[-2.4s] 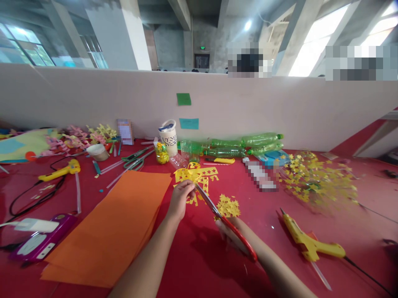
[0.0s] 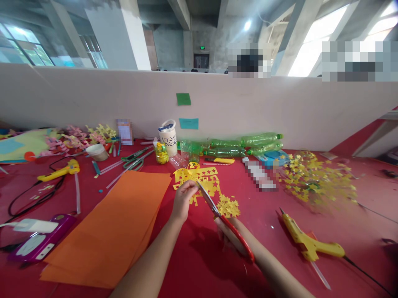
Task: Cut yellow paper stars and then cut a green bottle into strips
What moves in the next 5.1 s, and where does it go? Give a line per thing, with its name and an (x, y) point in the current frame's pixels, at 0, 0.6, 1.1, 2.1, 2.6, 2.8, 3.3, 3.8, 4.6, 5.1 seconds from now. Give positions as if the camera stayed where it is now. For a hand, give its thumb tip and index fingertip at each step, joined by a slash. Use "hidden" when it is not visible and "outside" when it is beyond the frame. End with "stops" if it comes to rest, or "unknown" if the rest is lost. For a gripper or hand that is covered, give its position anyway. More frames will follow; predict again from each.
red-handled scissors: (223, 219) (237, 204) (241, 201) (246, 201) (240, 203) (234, 208) (225, 217) stops
yellow paper piece with star cutouts: (204, 186) (211, 193) (218, 201) (219, 204) (215, 200) (206, 196) (193, 181) (190, 177) (194, 179) (194, 180)
left hand: (197, 187)/(198, 188) (201, 191)/(200, 193) (211, 197)/(209, 202) (217, 214)/(213, 216) (215, 200)/(213, 196) (207, 193)/(205, 192) (197, 186)/(194, 188) (195, 183)/(194, 184) (198, 186)/(196, 187) (198, 186)/(194, 189)
right hand: (216, 217)/(223, 239) (224, 206)/(231, 218) (228, 205)/(235, 219) (230, 206)/(238, 222) (225, 208)/(232, 220) (222, 215)/(231, 224) (217, 226)/(229, 232) (217, 227)/(230, 233) (216, 221)/(224, 236) (217, 218)/(225, 238)

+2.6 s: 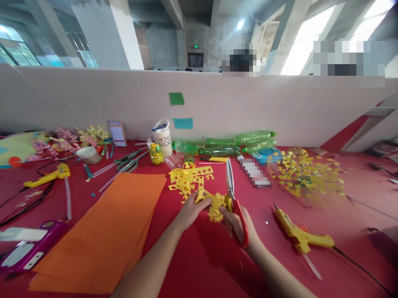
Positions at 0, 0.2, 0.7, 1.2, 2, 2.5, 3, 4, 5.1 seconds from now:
red-handled scissors: (234, 201) (228, 206) (220, 216) stops
yellow paper piece with star cutouts: (210, 199) (201, 196) (187, 181) (184, 177) (188, 179) stops
left hand: (210, 199)/(208, 195) (202, 193)/(200, 191) (191, 186)/(189, 188) (189, 183)/(189, 184) (193, 186)/(191, 187) (193, 186)/(188, 189) (191, 187)/(188, 190) (193, 185)/(193, 187) (194, 186)/(193, 189)
right hand: (220, 206)/(226, 218) (217, 214)/(226, 222) (212, 225)/(225, 230) (212, 226)/(226, 231) (211, 220)/(219, 234) (212, 217)/(220, 236) (210, 219)/(221, 236) (211, 217)/(217, 235) (211, 216)/(220, 236)

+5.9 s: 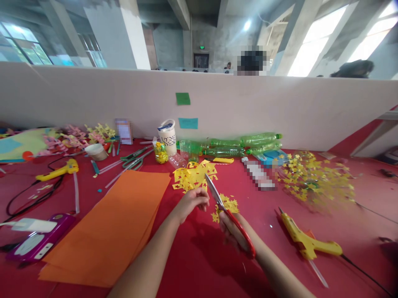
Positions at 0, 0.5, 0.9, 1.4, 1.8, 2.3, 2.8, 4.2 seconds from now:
left hand: (207, 195)/(206, 198) (194, 182)/(196, 189) (194, 185)/(195, 193) (194, 185)/(195, 194) (194, 185)/(195, 194) (194, 186)/(195, 194) (195, 186)/(194, 190) (198, 187)/(198, 194)
right hand: (219, 211)/(223, 230) (212, 219)/(223, 236) (215, 220)/(223, 238) (215, 218)/(224, 240) (214, 220)/(226, 239) (213, 221)/(227, 238) (214, 220)/(225, 237) (217, 216)/(222, 236)

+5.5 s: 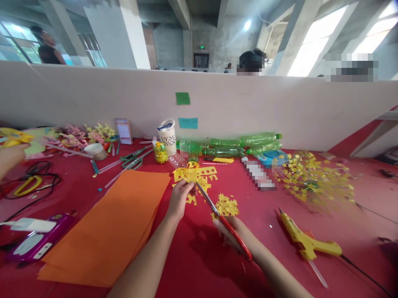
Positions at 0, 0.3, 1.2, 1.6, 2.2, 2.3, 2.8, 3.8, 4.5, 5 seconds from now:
yellow paper piece with star cutouts: (188, 177) (190, 177) (192, 182) (192, 182) (195, 182) (195, 182) (195, 182) (189, 180) stops
left hand: (193, 183)/(193, 186) (194, 184)/(193, 189) (192, 185)/(191, 190) (192, 185)/(191, 191) (195, 187)/(195, 194) (195, 187)/(195, 194) (196, 187)/(196, 195) (192, 183)/(192, 189) (195, 184)/(195, 190) (194, 185)/(194, 190)

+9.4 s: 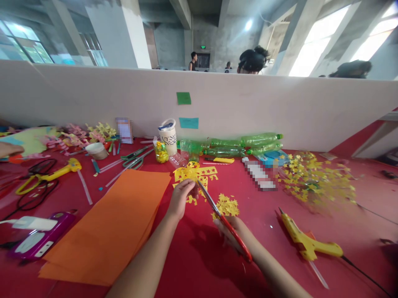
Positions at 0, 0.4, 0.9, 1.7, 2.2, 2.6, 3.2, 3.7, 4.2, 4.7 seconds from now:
red-handled scissors: (223, 219) (222, 219) (222, 218) (223, 219) (223, 218) (224, 219) (223, 219) (224, 218) (224, 218) (231, 211)
yellow paper piece with star cutouts: (190, 180) (190, 181) (191, 182) (192, 184) (194, 184) (197, 186) (198, 187) (199, 187) (198, 187) (197, 182)
right hand: (211, 220)/(224, 235) (212, 222)/(223, 236) (212, 221)/(224, 237) (212, 223)/(226, 238) (215, 219)/(223, 237) (216, 219)/(221, 237) (216, 220)/(221, 238) (216, 218)/(223, 238) (217, 218)/(224, 240) (222, 209)/(227, 227)

